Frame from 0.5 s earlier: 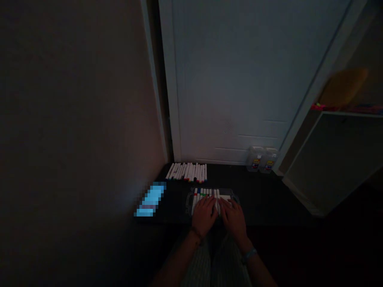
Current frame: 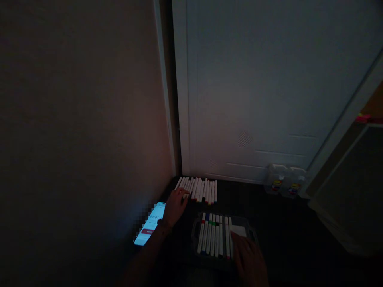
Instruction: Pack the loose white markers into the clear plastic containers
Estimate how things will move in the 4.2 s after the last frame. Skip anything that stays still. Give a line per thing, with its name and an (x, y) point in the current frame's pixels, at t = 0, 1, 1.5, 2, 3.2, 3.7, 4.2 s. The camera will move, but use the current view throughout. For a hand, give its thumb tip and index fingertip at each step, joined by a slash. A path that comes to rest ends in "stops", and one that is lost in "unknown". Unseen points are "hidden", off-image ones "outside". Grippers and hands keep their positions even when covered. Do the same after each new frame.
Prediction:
white marker with pink band: (178, 183) (178, 183) (180, 180) hidden (201, 178) (243, 230) (251, 227)
left hand: (187, 197)/(191, 193) (181, 187)/(182, 186) (183, 188)/(182, 184) unknown
right hand: (236, 248)/(231, 234) (237, 248)/(231, 233) (237, 248)/(233, 232) (236, 247)/(234, 232) (238, 249)/(234, 234) (244, 239)/(237, 227) (246, 228)/(244, 217)

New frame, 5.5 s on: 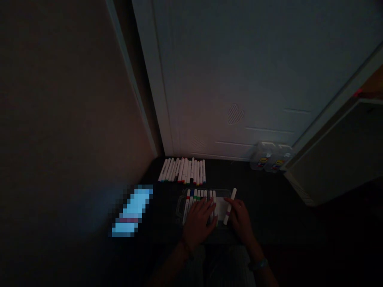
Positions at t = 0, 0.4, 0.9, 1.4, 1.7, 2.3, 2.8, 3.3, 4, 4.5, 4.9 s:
white marker with pink band: (230, 206) (231, 204) (237, 202) (242, 203) (250, 203) (220, 204) (218, 205) (219, 208) stops
right hand: (233, 210)/(226, 199) (230, 209)/(225, 201) (237, 204)/(235, 196) (240, 206)/(241, 199) (244, 207)/(242, 200) (220, 207)/(219, 196) (219, 208)/(216, 196) (225, 214)/(222, 201) (223, 214)/(219, 204) stops

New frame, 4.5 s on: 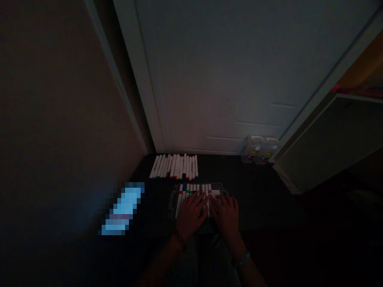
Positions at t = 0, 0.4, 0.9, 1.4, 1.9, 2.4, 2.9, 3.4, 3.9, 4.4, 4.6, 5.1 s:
left hand: (206, 208)/(211, 198) (205, 209)/(211, 198) (206, 210)/(211, 199) (190, 213)/(189, 195) (193, 220)/(190, 198) (189, 221)/(190, 204) (186, 224)/(192, 215) (203, 220)/(203, 200) (194, 209)/(196, 197) (162, 165)/(162, 161) stops

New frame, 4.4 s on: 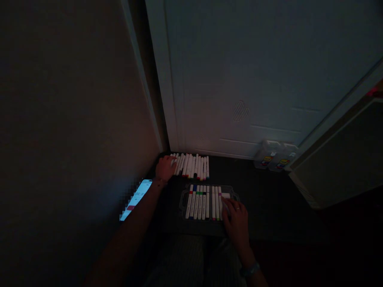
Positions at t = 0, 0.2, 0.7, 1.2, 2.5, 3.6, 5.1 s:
white marker: hidden hidden hidden hidden (170, 164) hidden (221, 198)
left hand: (175, 163)/(176, 160) (177, 164)/(176, 159) (176, 165)/(176, 161) (176, 165)/(175, 163) (172, 177)/(176, 166) unknown
right hand: (227, 210)/(223, 198) (226, 210)/(223, 198) (227, 210)/(223, 199) (227, 210)/(223, 199) (226, 210)/(223, 199) (226, 210)/(223, 199) (230, 197)/(226, 198)

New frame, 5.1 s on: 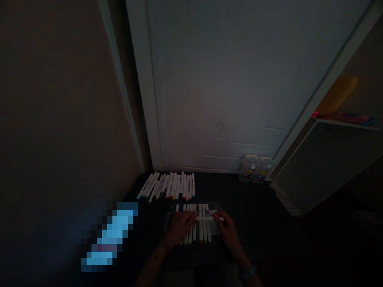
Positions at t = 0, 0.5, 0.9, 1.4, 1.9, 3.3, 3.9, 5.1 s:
white marker: (208, 218) (207, 215) (205, 214) (206, 218) (207, 217) (206, 218) (220, 209) (213, 219)
left hand: (196, 214)/(198, 221) (194, 213)/(197, 213) (194, 213)/(196, 213) (194, 212)/(194, 219) (195, 213)/(197, 218) (194, 212)/(195, 219) (204, 236)/(206, 209) (206, 247)/(209, 217)
right hand: (217, 216)/(213, 217) (219, 217)/(215, 215) (219, 218)/(215, 213) (219, 217)/(216, 223) (221, 216)/(216, 221) (216, 222)/(213, 217) (228, 215)/(226, 211) (213, 230)/(210, 220)

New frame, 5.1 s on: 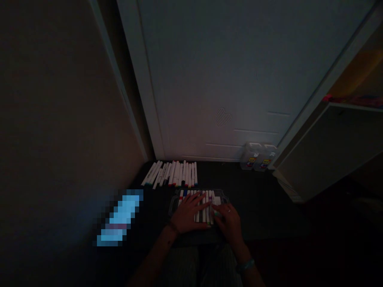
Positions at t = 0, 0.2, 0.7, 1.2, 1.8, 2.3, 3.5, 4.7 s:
right hand: (214, 214)/(211, 205) (215, 215)/(211, 205) (212, 219)/(208, 208) (213, 217)/(210, 208) (215, 214)/(211, 207) (219, 207)/(214, 195) (218, 208)/(212, 198) (219, 208)/(213, 199)

